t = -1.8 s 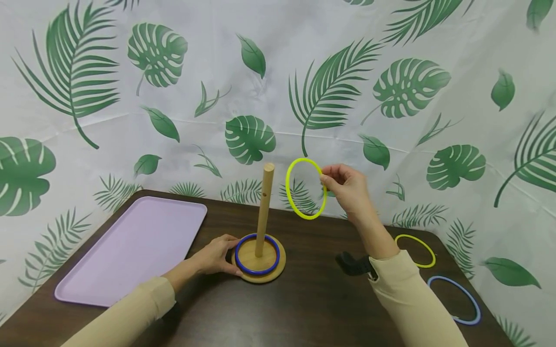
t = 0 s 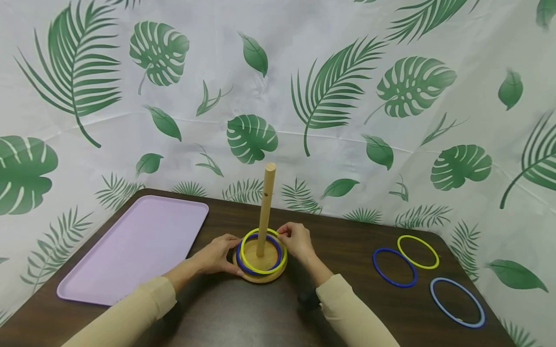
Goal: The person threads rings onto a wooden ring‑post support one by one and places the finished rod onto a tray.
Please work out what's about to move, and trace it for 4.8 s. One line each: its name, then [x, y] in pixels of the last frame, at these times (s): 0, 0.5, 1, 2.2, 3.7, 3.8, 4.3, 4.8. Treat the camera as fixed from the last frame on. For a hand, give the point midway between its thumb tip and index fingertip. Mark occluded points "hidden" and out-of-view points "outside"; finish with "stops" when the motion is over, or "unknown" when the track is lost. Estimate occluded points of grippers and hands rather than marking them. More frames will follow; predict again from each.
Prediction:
right hand: [282, 235] [279, 237] [277, 238] [305, 233] [415, 259] [417, 260] [417, 264] [418, 267]

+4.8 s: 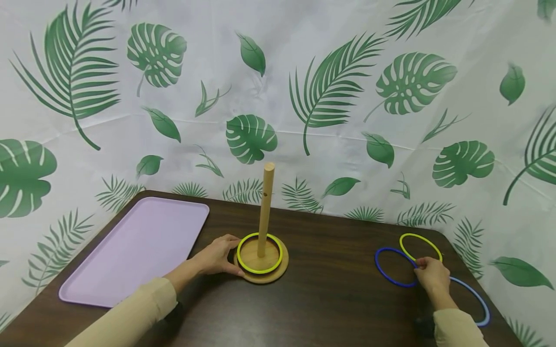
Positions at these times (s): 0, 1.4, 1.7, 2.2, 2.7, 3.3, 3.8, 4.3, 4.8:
dark blue plastic ring: [397, 268] [362, 230] [348, 216] [332, 200] [310, 187] [283, 183] [271, 196] [268, 238] [262, 251]
right hand: [420, 266] [381, 223] [367, 209] [349, 193] [328, 177] [302, 173] [290, 185] [286, 224] [281, 236]

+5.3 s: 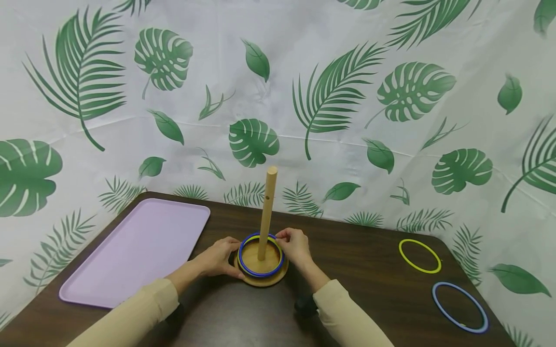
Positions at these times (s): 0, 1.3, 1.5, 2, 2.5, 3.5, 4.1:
right hand: [279, 239] [300, 236] [321, 235] [379, 242] [426, 259] [479, 292] [488, 303]

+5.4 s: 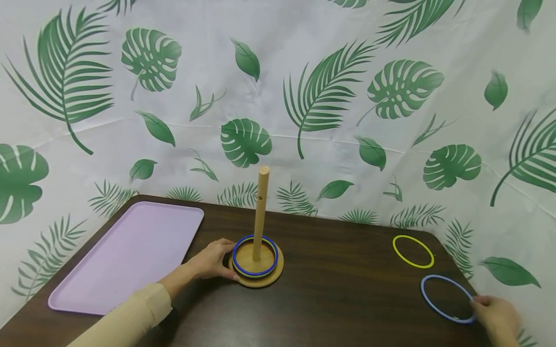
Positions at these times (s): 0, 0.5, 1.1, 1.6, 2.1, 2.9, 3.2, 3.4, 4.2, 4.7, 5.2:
light blue plastic ring: [449, 299] [421, 270] [383, 226] [353, 202] [319, 189] [271, 187] [269, 200] [267, 215] [258, 253] stops
right hand: [476, 299] [446, 268] [402, 221] [370, 194] [336, 179] [292, 176] [288, 188] [286, 202] [277, 236] stops

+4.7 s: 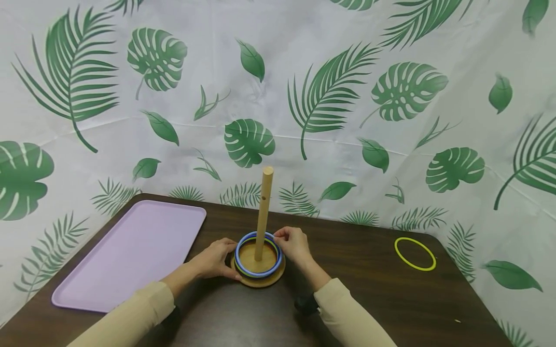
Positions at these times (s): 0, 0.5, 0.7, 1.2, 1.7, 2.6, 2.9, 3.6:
right hand: [277, 238] [278, 239] [278, 240] [279, 239] [311, 230] [405, 246] [430, 256] [440, 265]

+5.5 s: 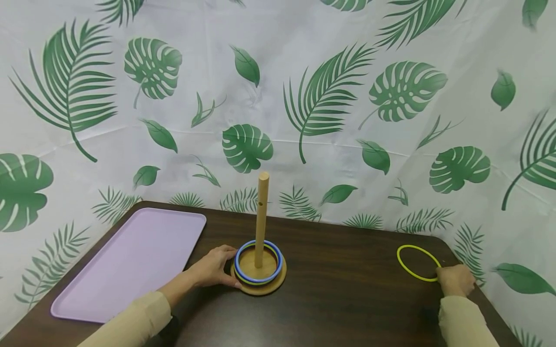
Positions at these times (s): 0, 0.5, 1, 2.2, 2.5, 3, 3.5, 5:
yellow plastic ring: [420, 263] [420, 262] [410, 260] [345, 203] [324, 195] [288, 190] [270, 202] [258, 258]
right hand: [451, 275] [447, 273] [437, 263] [362, 200] [340, 189] [306, 181] [288, 193] [276, 242]

